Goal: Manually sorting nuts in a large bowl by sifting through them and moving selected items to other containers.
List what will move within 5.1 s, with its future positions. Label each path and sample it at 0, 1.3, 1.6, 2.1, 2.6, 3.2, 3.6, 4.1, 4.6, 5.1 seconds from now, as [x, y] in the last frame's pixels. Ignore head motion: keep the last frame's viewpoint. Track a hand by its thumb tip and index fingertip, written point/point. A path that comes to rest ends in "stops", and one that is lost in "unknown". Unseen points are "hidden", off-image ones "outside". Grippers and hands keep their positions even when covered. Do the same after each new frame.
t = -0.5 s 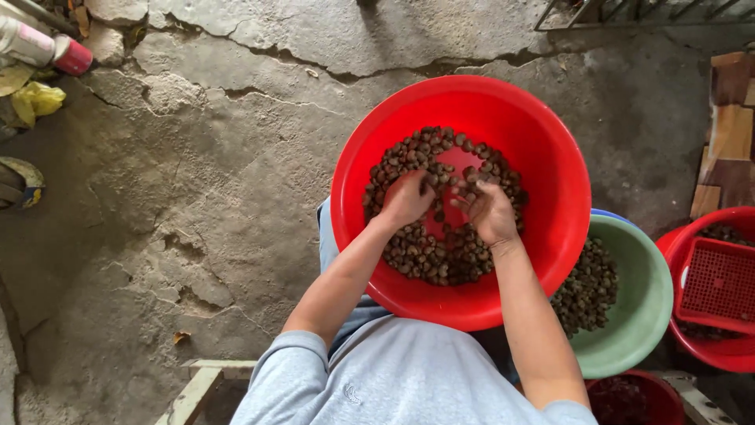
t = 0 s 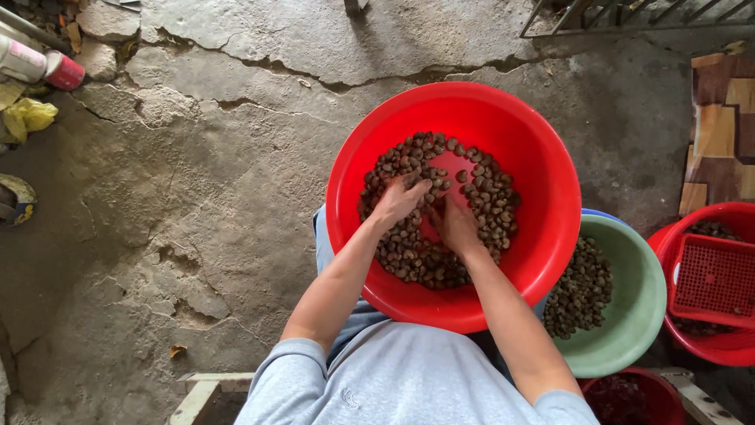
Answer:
left hand: [427, 183]/[425, 188] [419, 207]/[419, 194] [433, 198]/[426, 199] [419, 165]/[423, 171] [425, 195]/[423, 185] [428, 186]/[425, 178] [429, 171]/[429, 181] [427, 201]/[432, 185] [427, 201]/[428, 190] [412, 199]/[408, 191]
right hand: [431, 211]/[441, 206] [436, 219]/[446, 207] [434, 221]/[442, 208] [437, 226]/[440, 198] [451, 200]/[447, 200] [444, 198]/[456, 176] [432, 212]/[440, 202] [465, 180]/[461, 189] [441, 194]/[445, 191] [436, 200]/[451, 186]

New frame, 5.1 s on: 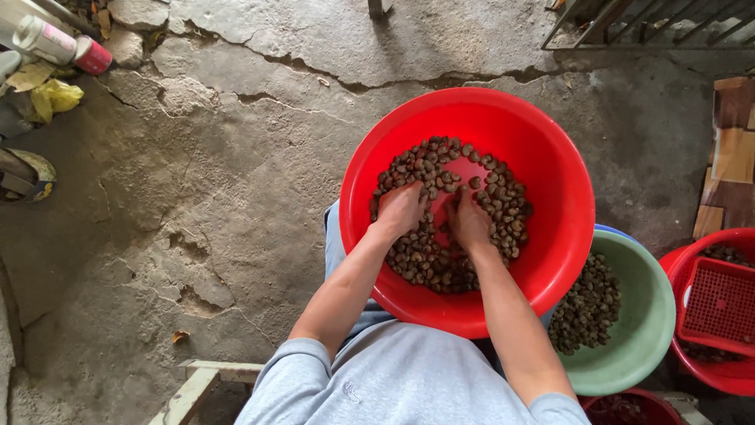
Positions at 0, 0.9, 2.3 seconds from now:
bunch of brown nuts: [439, 187] [437, 187] [442, 201]
left hand: [423, 201]/[420, 192] [410, 216]/[415, 197] [448, 190]/[450, 188]
right hand: [446, 204]/[462, 191] [457, 185]/[462, 196] [456, 185]/[436, 193]

